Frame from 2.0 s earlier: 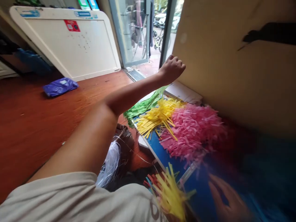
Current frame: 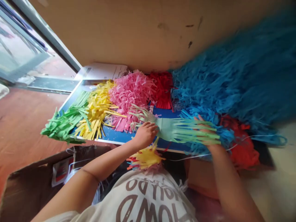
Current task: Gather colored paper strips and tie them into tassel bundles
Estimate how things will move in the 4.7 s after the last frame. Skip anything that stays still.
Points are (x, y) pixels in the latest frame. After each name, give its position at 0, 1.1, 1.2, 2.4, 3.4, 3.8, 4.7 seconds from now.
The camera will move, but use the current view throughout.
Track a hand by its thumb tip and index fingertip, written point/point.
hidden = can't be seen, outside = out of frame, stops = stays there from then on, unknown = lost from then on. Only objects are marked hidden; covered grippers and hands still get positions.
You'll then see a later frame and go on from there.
left hand: (155, 133)/(158, 132) (155, 135)/(158, 132) (158, 134)/(157, 129) (155, 126)/(154, 127) (158, 128)/(158, 130) (155, 128)/(154, 129) (157, 128)/(157, 130)
right hand: (195, 126)/(194, 118) (170, 134)/(169, 135) (168, 132)/(169, 134) (168, 126)/(171, 130) (167, 130)/(166, 129) (169, 129)/(170, 132) (166, 130)/(166, 132)

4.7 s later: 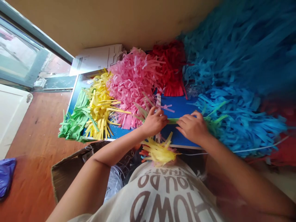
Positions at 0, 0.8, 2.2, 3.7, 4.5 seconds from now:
light green fringed paper: (173, 121) (174, 122) (172, 120) (175, 119) (169, 155)
left hand: (167, 122)/(167, 124) (163, 123)/(162, 123) (170, 119)/(167, 121) (172, 121)/(171, 121) (173, 140)/(173, 137)
right hand: (178, 124)/(179, 125) (185, 122)/(185, 124) (176, 119)/(176, 120) (176, 119)/(176, 122) (175, 139)/(178, 135)

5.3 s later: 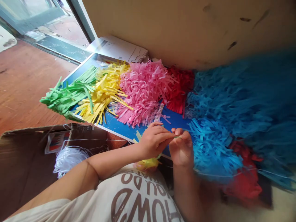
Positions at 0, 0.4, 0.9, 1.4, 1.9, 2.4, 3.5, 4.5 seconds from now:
light green fringed paper: (160, 151) (152, 148) (153, 151) (152, 158) (154, 156) (159, 142) (162, 144) (170, 146)
white string: (217, 176) (217, 176) (217, 176) (217, 176) (217, 176) (217, 176) (217, 176) (213, 171)
left hand: (173, 140)/(176, 138) (171, 128)/(168, 131) (172, 137)/(171, 135) (170, 143)/(169, 144) (170, 143)/(169, 144) (172, 144)/(173, 141) (176, 148)/(173, 145) (174, 151)/(175, 152)
right hand: (177, 140)/(179, 142) (189, 121)/(187, 123) (173, 138)/(174, 135) (172, 145)/(174, 144) (173, 145)/(176, 143) (175, 144)/(174, 142) (178, 147)/(175, 147) (275, 167)/(269, 165)

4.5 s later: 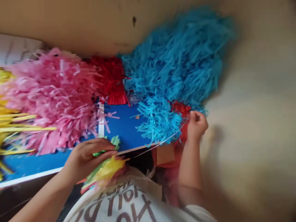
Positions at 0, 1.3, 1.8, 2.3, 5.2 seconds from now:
light green fringed paper: (107, 150) (98, 173) (113, 164) (101, 160) (114, 165)
white string: (166, 139) (118, 148) (141, 162) (155, 170) (130, 169)
left hand: (115, 152)/(117, 151) (103, 156)/(107, 152) (120, 158)/(119, 154) (128, 169)/(128, 172) unknown
right hand: (192, 113)/(191, 113) (112, 156)/(114, 156) unknown

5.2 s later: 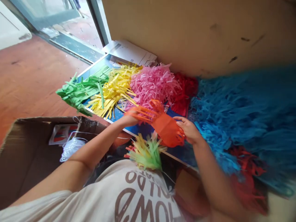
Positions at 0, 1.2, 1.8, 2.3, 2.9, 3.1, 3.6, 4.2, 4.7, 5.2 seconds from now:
orange fringed paper: (166, 127) (173, 128) (171, 131) (168, 130) (169, 130) (173, 132) (171, 130) (170, 129) (174, 130) (173, 128)

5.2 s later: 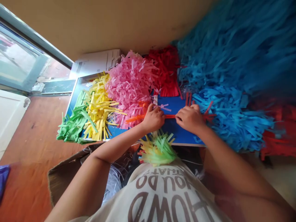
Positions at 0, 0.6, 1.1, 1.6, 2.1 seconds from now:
right hand: (176, 116)/(177, 119) (182, 117)/(183, 119) (182, 116)/(185, 118) (178, 116)/(178, 120) (175, 116)/(175, 118)

